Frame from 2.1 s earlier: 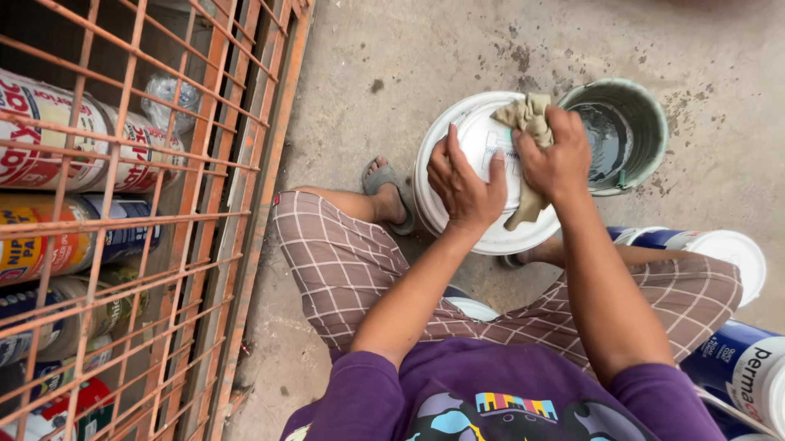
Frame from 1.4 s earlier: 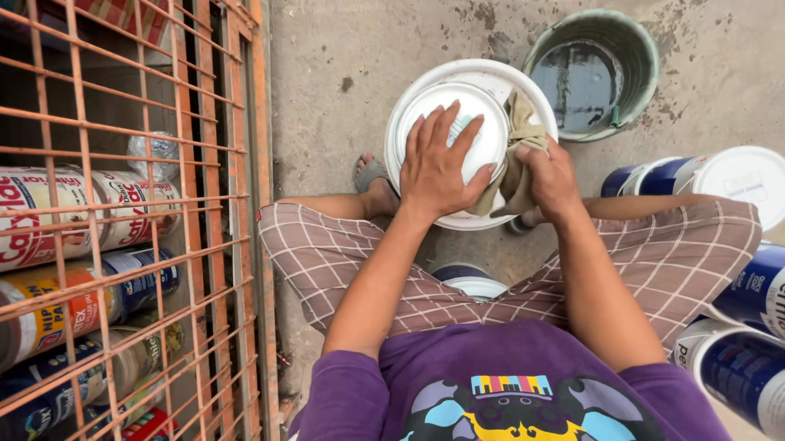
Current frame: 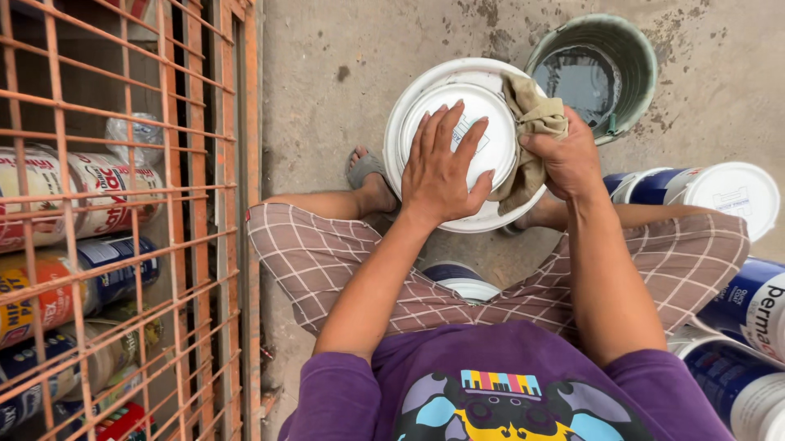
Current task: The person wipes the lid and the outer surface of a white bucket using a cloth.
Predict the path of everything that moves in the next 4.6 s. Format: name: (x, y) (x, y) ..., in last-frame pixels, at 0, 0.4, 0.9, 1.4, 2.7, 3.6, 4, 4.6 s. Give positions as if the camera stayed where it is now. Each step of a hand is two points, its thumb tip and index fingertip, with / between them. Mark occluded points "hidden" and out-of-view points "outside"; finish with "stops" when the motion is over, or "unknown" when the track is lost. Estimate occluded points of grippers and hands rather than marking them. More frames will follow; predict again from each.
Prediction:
khaki cloth: (529, 135) (529, 119) (529, 140) (524, 146) (519, 107) (515, 89) (502, 68) (512, 113)
left hand: (488, 171)/(485, 120) (487, 176)/(484, 116) (490, 176)/(485, 111) (491, 170)/(486, 107) (492, 123)/(469, 92) (490, 122)/(468, 87) (498, 135)/(473, 94) (500, 133)/(481, 99)
right hand: (514, 139)/(531, 110) (519, 137)/(525, 108) (521, 150)/(535, 119) (511, 153)/(533, 137) (514, 126)/(518, 94) (511, 106)/(511, 80) (496, 96)/(503, 65) (504, 137)/(517, 109)

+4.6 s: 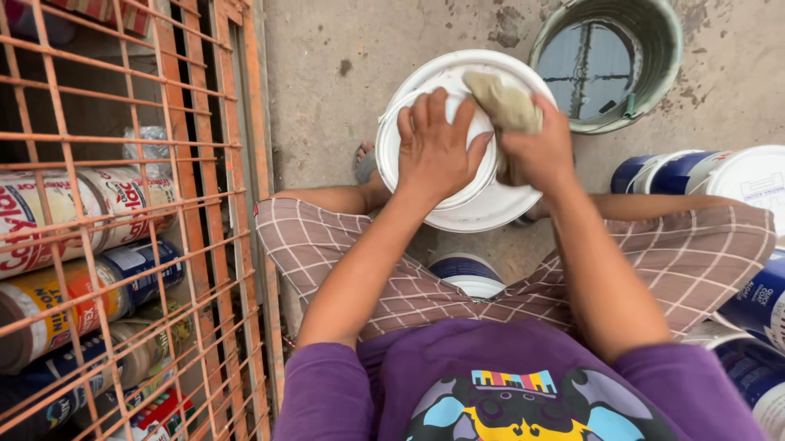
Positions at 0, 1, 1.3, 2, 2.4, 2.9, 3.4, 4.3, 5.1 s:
khaki cloth: (505, 110) (506, 132) (499, 87) (519, 141) (516, 104) (517, 140) (519, 142) (523, 152) (519, 149)
right hand: (497, 137)/(512, 106) (506, 162)/(516, 149) (501, 105)/(505, 82) (512, 159)/(523, 140) (514, 127)/(526, 109) (506, 156)/(522, 130) (513, 161)/(524, 133) (515, 157)/(531, 137) (514, 171)/(523, 156)

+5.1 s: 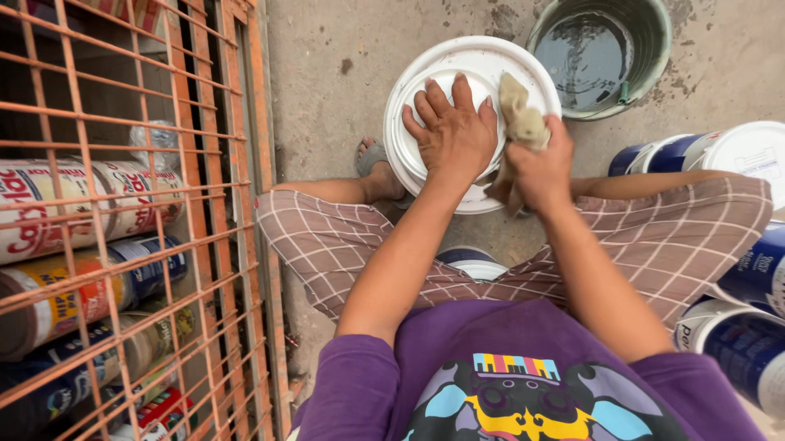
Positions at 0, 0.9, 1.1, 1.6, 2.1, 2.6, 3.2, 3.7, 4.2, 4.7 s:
small white-lidded paint bucket: (446, 129) (447, 126) (450, 128) (448, 129) (447, 125) (456, 115) (458, 101) (458, 104) stops
khaki cloth: (519, 127) (512, 145) (534, 171) (511, 156) (534, 143) (550, 121) (535, 135) (537, 146) (537, 118) (523, 150)
left hand: (487, 105)/(458, 78) (489, 106)/(456, 76) (487, 114)/(472, 77) (475, 132)/(479, 117) (470, 128)/(473, 105) (472, 125)/(478, 109) (475, 108)/(479, 98) stops
right hand: (515, 149)/(523, 134) (504, 169)/(521, 160) (524, 166)/(550, 144) (489, 174)/(510, 146) (516, 145)/(540, 132) (538, 124)/(550, 116) (521, 144)/(541, 123) (539, 136)/(555, 128) (529, 115)/(540, 108) (517, 143)/(528, 140)

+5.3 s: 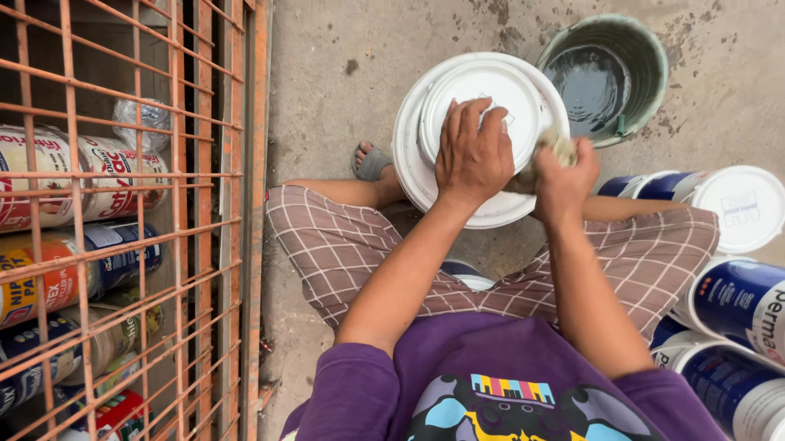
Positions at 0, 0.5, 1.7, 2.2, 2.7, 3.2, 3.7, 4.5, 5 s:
khaki cloth: (548, 158) (572, 91) (580, 155) (547, 167) (532, 167) (532, 174) (536, 163) (506, 200) (508, 196)
left hand: (502, 126)/(504, 112) (500, 134)/(500, 110) (503, 127)/(503, 108) (507, 130)/(503, 110) (505, 127)/(503, 107) (504, 135)/(505, 110) (505, 133)/(509, 109) (484, 125)/(492, 105) (482, 124)/(490, 104)
right hand: (533, 152)/(548, 151) (573, 87)/(593, 87) (580, 139)/(594, 135) (571, 131)/(576, 130) (545, 104)/(548, 107) (548, 139)/(564, 138) (551, 117)/(558, 126) (532, 170)/(529, 163) (516, 186)/(514, 177)

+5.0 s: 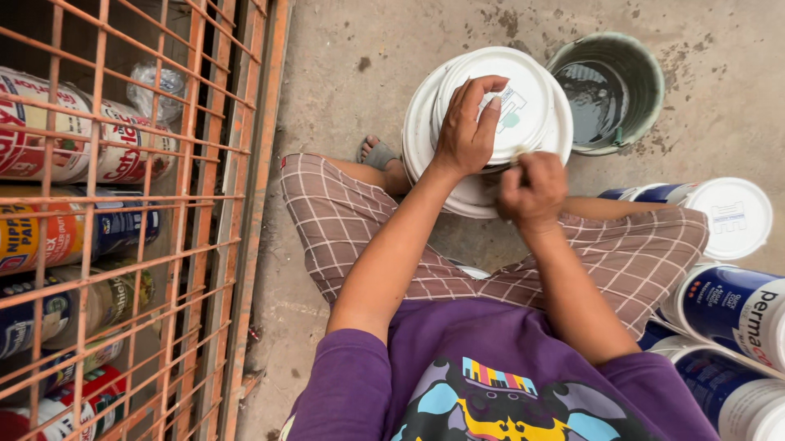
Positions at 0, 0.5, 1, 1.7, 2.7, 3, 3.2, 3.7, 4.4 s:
small white-lidded paint bucket: (493, 109) (489, 109) (493, 107) (493, 107) (481, 117) (484, 111) (475, 117) (484, 112) (471, 121)
khaki cloth: (513, 178) (528, 167) (456, 157) (486, 157) (466, 113) (459, 155) (476, 153) (473, 163) (480, 148)
left hand: (495, 101)/(504, 83) (489, 101)/(500, 82) (450, 139)/(437, 100) (477, 130)/(448, 93) (420, 100)/(419, 88) (403, 90)/(402, 81) (404, 92)/(403, 82) (406, 93)/(407, 84) (391, 96)/(394, 88)
right hand: (521, 168)/(520, 158) (484, 170)/(492, 171) (470, 100)/(466, 93) (510, 179)/(513, 145) (463, 136)/(464, 101) (458, 148)/(450, 133) (483, 88)/(463, 73) (453, 118)/(446, 119) (445, 77)/(451, 83)

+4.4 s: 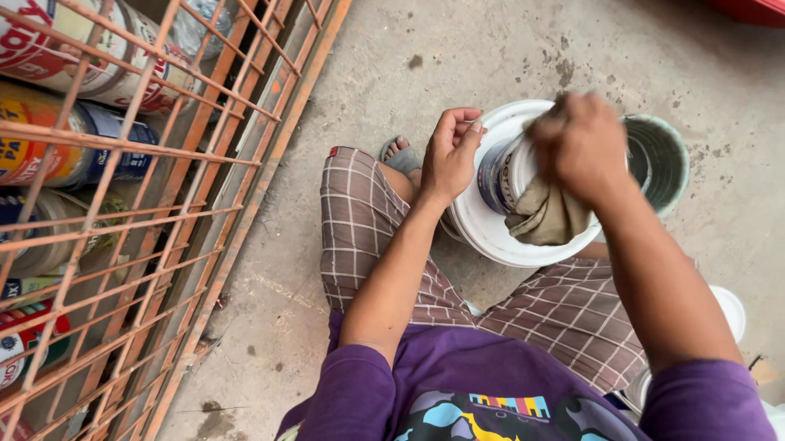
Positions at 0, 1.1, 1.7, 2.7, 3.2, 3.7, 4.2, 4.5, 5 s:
small white-lidded paint bucket: (540, 172) (555, 149) (588, 149) (581, 170) (569, 183) (572, 176) (579, 184) (582, 184) (562, 176)
khaki cloth: (546, 203) (532, 212) (544, 208) (536, 215) (531, 221) (502, 220) (558, 208) (637, 210) (581, 229)
left hand: (476, 125)/(479, 116) (584, 77)/(590, 67) (599, 84)/(604, 77) (544, 114)/(551, 105) (536, 157)/(542, 148) (516, 161)/(524, 151) (532, 163)/(533, 153) (584, 188)/(586, 174) (603, 194)/(599, 147)
right hand: (536, 124)/(537, 130) (517, 132)/(525, 131) (586, 145)/(596, 151) (535, 209)/(540, 214) (521, 206)/(549, 148) (498, 185)/(504, 171) (542, 233)/(552, 219) (656, 212)/(681, 204) (602, 198)/(606, 201)

